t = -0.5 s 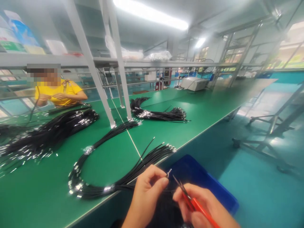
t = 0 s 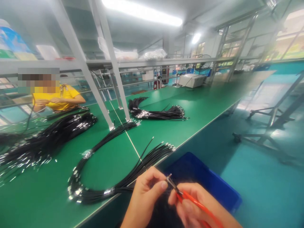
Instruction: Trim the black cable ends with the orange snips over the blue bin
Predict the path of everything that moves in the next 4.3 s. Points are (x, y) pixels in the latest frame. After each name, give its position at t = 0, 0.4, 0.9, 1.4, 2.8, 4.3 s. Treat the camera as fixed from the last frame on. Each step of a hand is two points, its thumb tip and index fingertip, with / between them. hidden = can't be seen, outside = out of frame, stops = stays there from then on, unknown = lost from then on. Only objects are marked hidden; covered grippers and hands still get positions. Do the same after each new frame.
orange-handled snips: (190, 197) (188, 193) (186, 189) (185, 198) (184, 185) (189, 199)
left hand: (168, 181)/(166, 187) (167, 182)/(166, 187) (170, 182)/(166, 188) (170, 179)/(167, 186) (170, 180)/(164, 187) (162, 179)/(158, 189)

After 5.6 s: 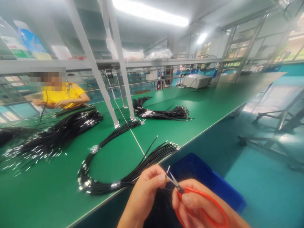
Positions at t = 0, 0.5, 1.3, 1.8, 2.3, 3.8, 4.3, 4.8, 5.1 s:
orange-handled snips: (194, 195) (192, 195) (197, 184) (192, 184) (193, 186) (194, 198) (191, 196) (202, 189) (215, 191)
black cable: (166, 174) (167, 175) (169, 176) (174, 179) (173, 176) (167, 174) (170, 176) (169, 176) (186, 187)
left hand: (167, 175)/(162, 183) (168, 176)/(164, 184) (170, 178)/(166, 183) (176, 180)/(169, 188) (173, 179)/(168, 185) (169, 174)/(166, 181) (170, 177)/(167, 183) (171, 178)/(171, 182) (179, 187)/(185, 190)
right hand: (181, 196)/(175, 205) (175, 196)/(172, 202) (180, 183)/(181, 176) (173, 176)/(177, 171) (174, 176)/(179, 170) (183, 202)/(175, 204) (174, 198)/(175, 203) (186, 184)/(185, 185) (198, 177)/(196, 176)

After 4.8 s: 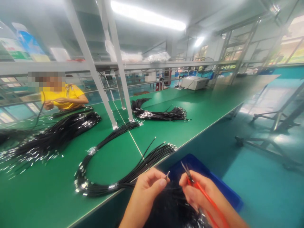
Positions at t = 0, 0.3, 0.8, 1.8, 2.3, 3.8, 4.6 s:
orange-handled snips: (199, 189) (211, 191) (221, 188) (213, 184) (207, 189) (197, 187) (195, 185)
black cable: (167, 177) (183, 188) hidden hidden hidden hidden hidden
black cable: hidden hidden hidden (184, 190) (184, 182) (180, 182) (177, 178)
left hand: (168, 179)/(168, 183) (177, 188)/(182, 190) (183, 205)/(175, 194) (178, 192)/(185, 189) (182, 187)/(182, 192) (181, 180)/(177, 186) (169, 175)/(171, 176)
right hand: (183, 184)/(182, 185) (195, 177)/(193, 177) (199, 176)/(200, 177) (196, 170)/(198, 169) (188, 177)/(194, 172) (183, 179)/(184, 175) (185, 176)/(186, 170)

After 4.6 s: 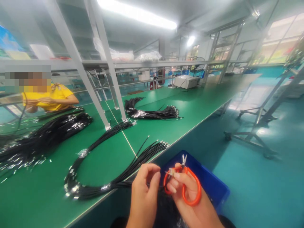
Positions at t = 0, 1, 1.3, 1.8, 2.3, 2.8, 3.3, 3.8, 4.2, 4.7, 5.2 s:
orange-handled snips: (184, 179) (185, 177) (187, 181) (178, 190) (170, 194) (172, 193) (174, 196) (174, 192) (187, 183) (187, 177) (188, 178)
black cable: (168, 174) (164, 173) (163, 173) (163, 174) (159, 172) (161, 171) (158, 172) (162, 173) (167, 173) (169, 177) (171, 178)
left hand: (161, 172)/(163, 172) (166, 178)/(166, 184) (164, 178)/(163, 183) (163, 175)/(163, 180) (158, 173)/(160, 176) (159, 174)/(162, 175) (159, 172)/(161, 176) (161, 174)/(163, 178) (164, 174)/(167, 179) (165, 180)/(169, 184) (166, 178)/(171, 184)
right hand: (175, 171)/(177, 165) (169, 168)/(173, 169) (170, 170)/(174, 167) (172, 177)/(170, 176) (155, 190)/(158, 198) (154, 190)/(160, 196) (159, 200)/(165, 205) (160, 191)/(165, 197) (172, 177)/(176, 172) (172, 166)/(176, 166) (172, 168)/(178, 166)

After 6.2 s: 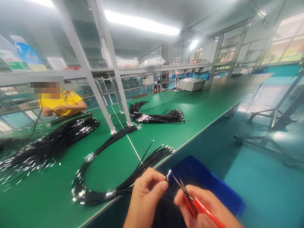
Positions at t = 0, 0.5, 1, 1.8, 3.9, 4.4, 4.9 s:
orange-handled snips: (192, 195) (190, 200) (189, 205) (190, 189) hidden hidden (189, 208)
black cable: (167, 177) (169, 181) (167, 179) (171, 183) (165, 179) (166, 181) (164, 179)
left hand: (166, 181)/(165, 186) (169, 186)/(166, 190) (166, 183)/(166, 187) (171, 185)/(169, 194) (166, 182)/(165, 188) (167, 184)/(166, 192) (166, 183)/(165, 189)

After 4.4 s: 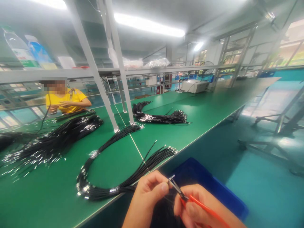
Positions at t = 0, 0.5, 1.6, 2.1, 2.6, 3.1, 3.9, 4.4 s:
orange-handled snips: hidden (192, 208) (183, 181) (182, 183) (181, 185) (195, 188) (193, 187) (191, 188)
black cable: (169, 181) (167, 179) (169, 183) (168, 182) (166, 182) (174, 183) (181, 186) (176, 185)
left hand: (170, 183)/(169, 191) (169, 183)/(168, 188) (171, 183)/(169, 195) (170, 184)/(168, 195) (165, 183)/(164, 195) (175, 186)/(171, 194) (175, 187)/(183, 199) (178, 190)/(175, 196)

